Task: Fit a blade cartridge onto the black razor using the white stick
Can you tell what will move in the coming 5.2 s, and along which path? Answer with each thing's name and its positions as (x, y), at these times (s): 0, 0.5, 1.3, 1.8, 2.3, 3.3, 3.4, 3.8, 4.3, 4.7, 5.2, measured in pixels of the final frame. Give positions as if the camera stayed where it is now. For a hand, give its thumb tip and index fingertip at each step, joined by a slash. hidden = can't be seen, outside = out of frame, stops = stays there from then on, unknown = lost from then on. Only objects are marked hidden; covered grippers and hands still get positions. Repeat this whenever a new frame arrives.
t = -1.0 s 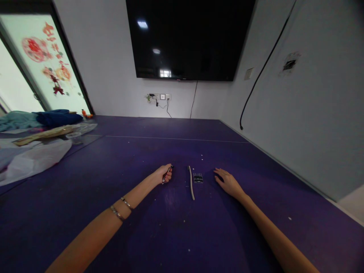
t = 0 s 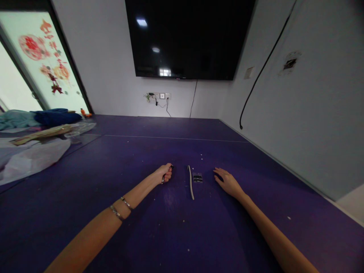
black and silver razor handle: (167, 173) (166, 172) (172, 172) (177, 169) (180, 171) (180, 176) stops
white toothbrush-like stick: (191, 182) (191, 182) (191, 182) (199, 162) (207, 170) (204, 172) (203, 172) (207, 170) (207, 173) (207, 176) (206, 171)
right hand: (215, 176)/(213, 171) (207, 168)/(203, 164) (189, 181)/(187, 173) (201, 166)/(197, 159) (210, 172)/(204, 169) (208, 172)/(202, 169) (207, 173)/(202, 170) (211, 173)/(205, 169) stops

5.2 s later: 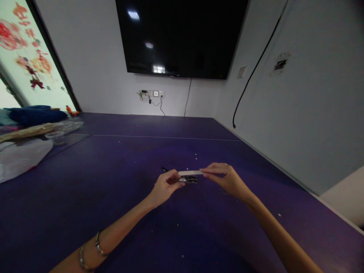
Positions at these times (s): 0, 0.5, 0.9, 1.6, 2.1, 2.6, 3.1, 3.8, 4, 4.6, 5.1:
black and silver razor handle: (176, 180) (174, 181) (175, 180) (177, 181) (178, 182) (175, 183) (175, 177) (173, 173) (175, 175) stops
white toothbrush-like stick: (201, 172) (202, 178) (204, 177) (205, 176) (205, 174) (201, 178) (206, 163) (198, 192) (197, 194) (193, 211) (195, 205)
left hand: (186, 184)/(182, 183) (185, 184)/(182, 183) (185, 184)/(182, 182) (187, 185)/(183, 183) (187, 186)/(183, 184) (188, 186)/(184, 185) (182, 177)/(180, 177) (177, 172)/(178, 175) (180, 175)/(180, 178) (179, 176)/(181, 179) (181, 178)/(182, 180)
right hand: (205, 176)/(199, 173) (207, 178)/(200, 174) (208, 179)/(201, 174) (208, 178)/(202, 173) (208, 177)/(202, 172) (205, 178)/(199, 174) (207, 168)/(203, 163) (196, 182)/(194, 190) (196, 188)/(193, 196) (195, 201)/(191, 211) (196, 201)/(192, 209)

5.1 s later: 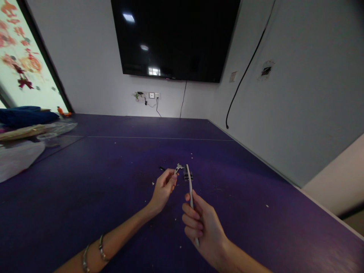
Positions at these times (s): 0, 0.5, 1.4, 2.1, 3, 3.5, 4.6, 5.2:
black and silver razor handle: (174, 174) (176, 176) (174, 174) (174, 174) (178, 187) (182, 190) (178, 183) (178, 183)
white toothbrush-like stick: (191, 198) (192, 195) (187, 202) (201, 180) (200, 178) (201, 180) (206, 176) (205, 177)
left hand: (178, 174)/(179, 177) (179, 176)/(180, 178) (178, 175)/(179, 177) (176, 172)/(180, 174) (181, 178)/(183, 187) (183, 184)/(185, 193) (179, 178)/(181, 188) (180, 178)/(181, 189)
right hand: (192, 194)/(188, 201) (191, 192)/(188, 199) (187, 193)/(184, 201) (200, 176)/(200, 193) (200, 171)/(207, 185) (200, 173)/(206, 187) (204, 170)/(214, 182) (203, 170)/(213, 183)

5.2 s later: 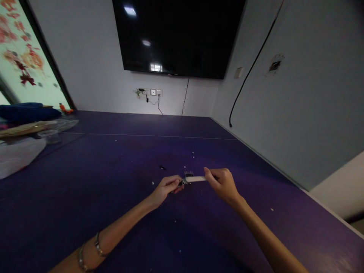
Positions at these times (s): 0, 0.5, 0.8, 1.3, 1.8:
white toothbrush-like stick: (206, 178) (203, 181) (204, 168) (188, 192) (186, 202)
left hand: (180, 179)/(181, 190) (180, 179)/(181, 191) (177, 172)/(181, 181) (177, 172)/(180, 180) (179, 173)/(180, 183)
right hand: (204, 170)/(215, 185) (202, 172)/(212, 186) (205, 165)/(208, 179) (187, 186)/(184, 195) (187, 193)/(182, 206)

